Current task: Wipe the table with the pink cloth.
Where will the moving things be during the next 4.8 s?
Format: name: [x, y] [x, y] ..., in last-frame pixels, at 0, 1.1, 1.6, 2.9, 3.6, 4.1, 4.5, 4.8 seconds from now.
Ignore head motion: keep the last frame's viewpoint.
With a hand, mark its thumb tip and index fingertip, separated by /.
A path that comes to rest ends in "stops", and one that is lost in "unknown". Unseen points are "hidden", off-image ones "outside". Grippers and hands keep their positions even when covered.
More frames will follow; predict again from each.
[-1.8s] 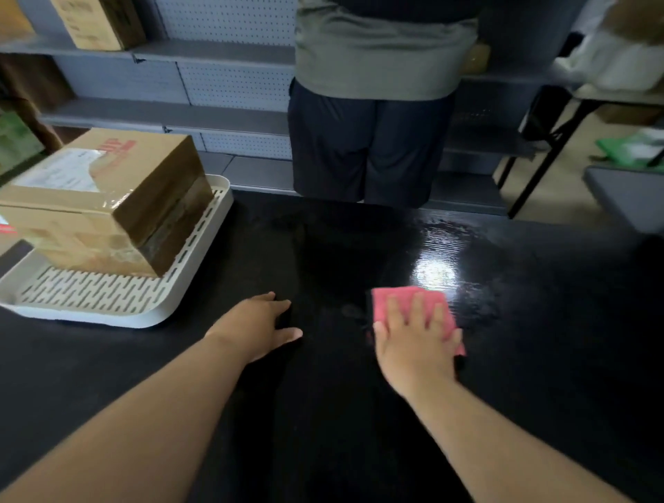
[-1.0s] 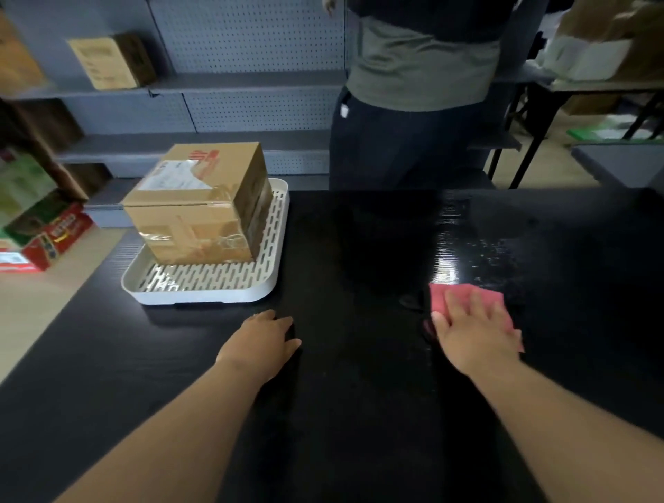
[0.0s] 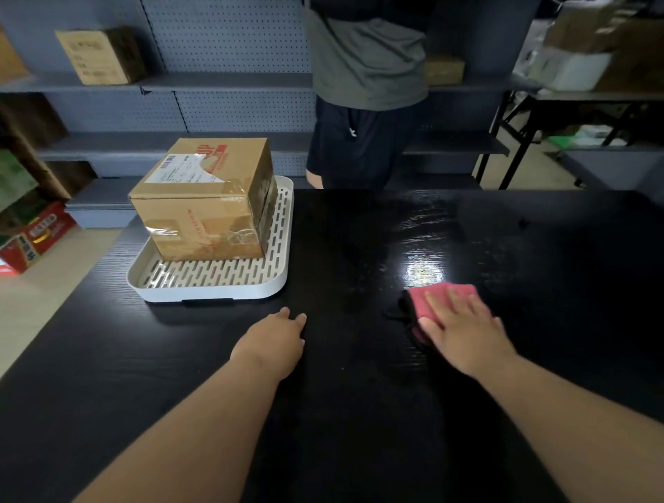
pink cloth with black trim: [446, 309] [457, 335] [509, 268] [440, 198] [353, 216] [365, 255] [426, 286] [389, 305]
left hand: [302, 334]/[304, 305] [324, 326]/[304, 312] [355, 287]/[341, 267] [358, 246]/[348, 239] [356, 258]/[347, 242] [335, 296]/[329, 288] [310, 317]/[304, 312] [314, 309]/[307, 297]
right hand: [423, 316]/[431, 287] [427, 340]/[434, 308] [479, 262]/[488, 245] [417, 197]/[422, 187] [339, 227]/[328, 212] [343, 266]/[340, 243] [394, 285]/[402, 264] [368, 318]/[369, 288]

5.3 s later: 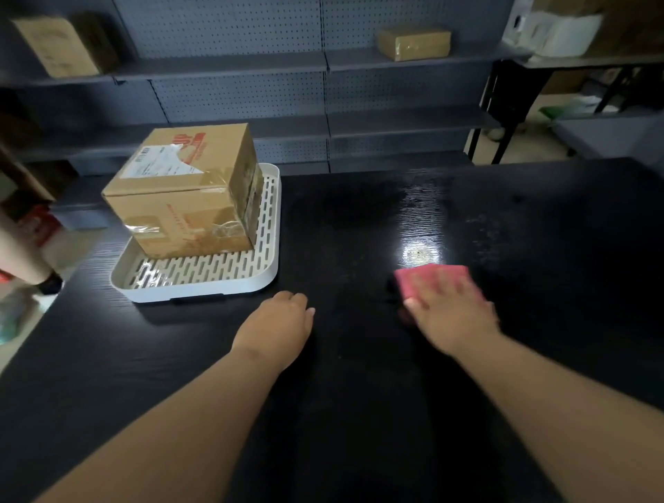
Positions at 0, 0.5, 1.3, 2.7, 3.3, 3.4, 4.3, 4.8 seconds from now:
pink cloth with black trim: [439, 290] [469, 301] [505, 292] [407, 187] [409, 194] [444, 188] [387, 250] [342, 201]
left hand: [312, 302]/[304, 297] [331, 303]/[326, 289] [364, 279]/[357, 264] [372, 217]/[362, 210] [374, 219]/[364, 208] [373, 220]/[364, 209] [323, 271]/[319, 255] [326, 279]/[317, 263]
right hand: [410, 300]/[415, 272] [439, 304]/[443, 283] [469, 281]/[482, 261] [388, 191]/[387, 177] [394, 198]/[388, 184] [422, 188]/[422, 176] [359, 251]/[365, 229] [318, 206]/[323, 190]

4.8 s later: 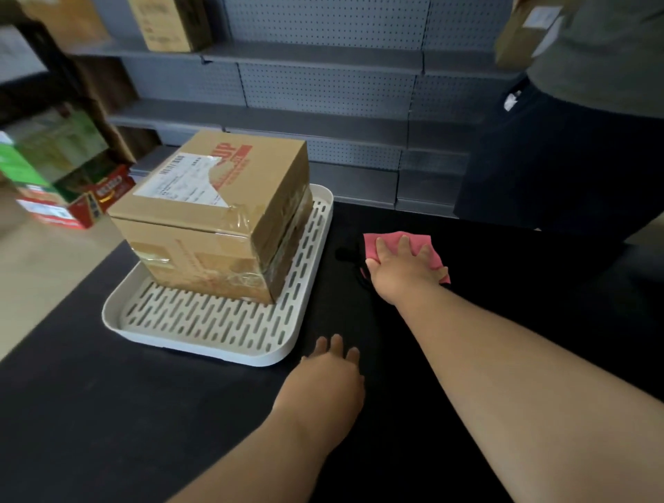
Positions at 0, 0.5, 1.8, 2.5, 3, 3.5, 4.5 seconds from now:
pink cloth with black trim: [403, 256] [399, 271] outside [627, 414] [627, 297] [555, 256] [384, 334]
left hand: [357, 369]/[352, 336] [351, 363]/[352, 331] [344, 441]/[354, 395] [451, 374]/[450, 347] [459, 317]/[446, 297] [449, 310]/[444, 298] [317, 373]/[323, 357]
right hand: [370, 257]/[381, 234] [366, 279]/[370, 252] outside/[549, 453] [570, 387]/[601, 360] [584, 283]/[605, 265] [521, 250]/[535, 230] [347, 349]/[352, 309]

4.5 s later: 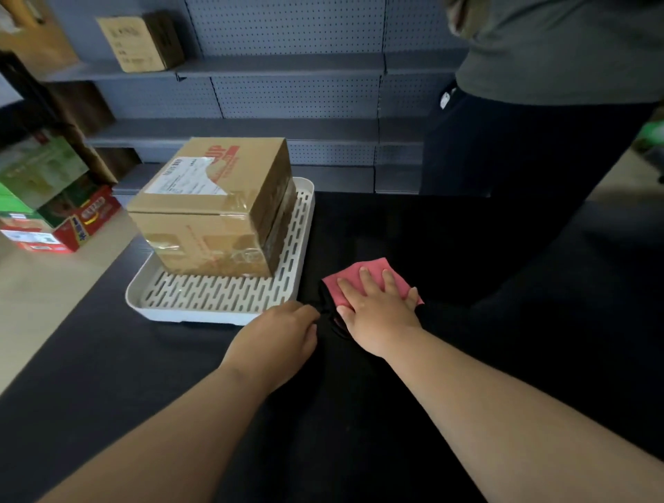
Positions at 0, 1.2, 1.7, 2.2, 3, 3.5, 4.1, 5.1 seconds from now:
pink cloth with black trim: [369, 288] [591, 425] [619, 411] [578, 344] [551, 222] [485, 261] [396, 251] [418, 221]
left hand: [317, 316]/[321, 308] [294, 390]/[297, 361] [358, 361]/[357, 334] [433, 314]/[427, 293] [451, 280]/[438, 263] [435, 271]/[429, 275] [365, 287]/[362, 276] [364, 275]/[351, 247]
right hand: [340, 303]/[341, 272] [537, 403]/[562, 376] [566, 396]/[586, 365] [533, 329]/[547, 303] [520, 217]/[526, 203] [460, 273]/[453, 249] [369, 262]/[370, 238] [391, 218]/[403, 200]

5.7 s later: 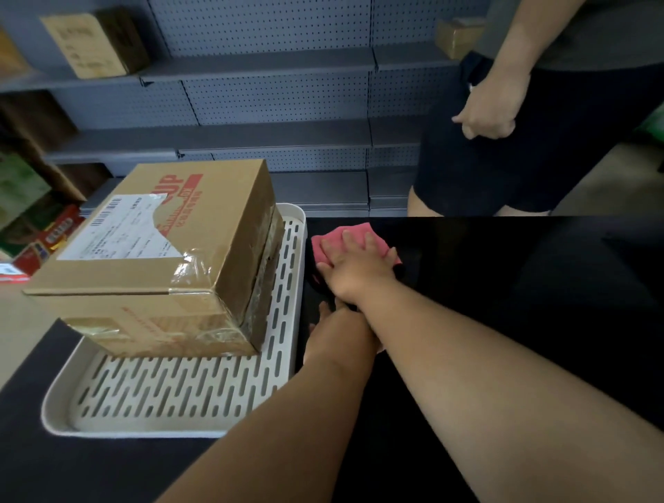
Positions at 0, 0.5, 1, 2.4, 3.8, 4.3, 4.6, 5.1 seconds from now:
pink cloth with black trim: [353, 248] [430, 252] [500, 315] [611, 420] outside outside outside [657, 499]
left hand: [364, 331]/[353, 309] [382, 337]/[361, 294] [381, 337]/[358, 292] [485, 443]/[435, 369] outside outside/[356, 481] outside/[369, 436] [394, 499]/[366, 440]
right hand: [321, 262]/[325, 234] [410, 264]/[411, 236] [469, 322]/[474, 289] [577, 431]/[560, 373] outside outside/[510, 491] outside/[617, 447] [588, 491]/[599, 431]

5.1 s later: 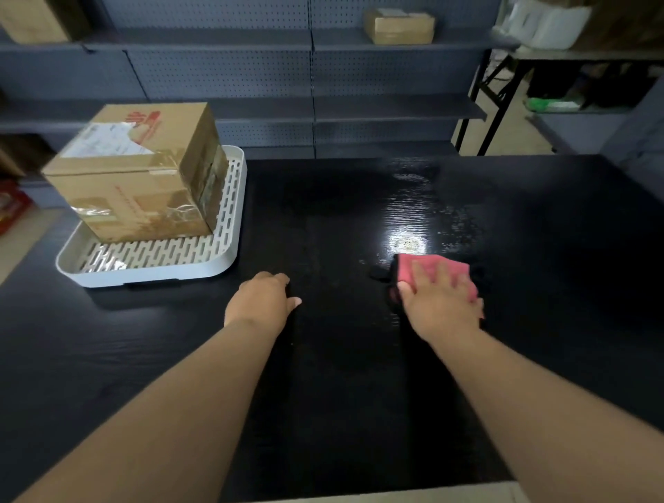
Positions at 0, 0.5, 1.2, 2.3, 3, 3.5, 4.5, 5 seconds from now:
pink cloth with black trim: [436, 281] [451, 286] [463, 203] [427, 167] [476, 190] [394, 302] [409, 346] [459, 293]
left hand: [297, 296]/[284, 276] [309, 294]/[296, 274] [385, 211]/[370, 205] [363, 198]/[354, 197] [353, 211]/[345, 203] [348, 263]/[341, 247] [323, 306]/[314, 286] [348, 274]/[338, 261]
right hand: [402, 281]/[417, 258] [421, 285]/[430, 261] [438, 197]/[446, 185] [407, 166]/[411, 155] [454, 186]/[462, 175] [364, 320]/[360, 312] [371, 351]/[380, 313] [427, 285]/[442, 262]

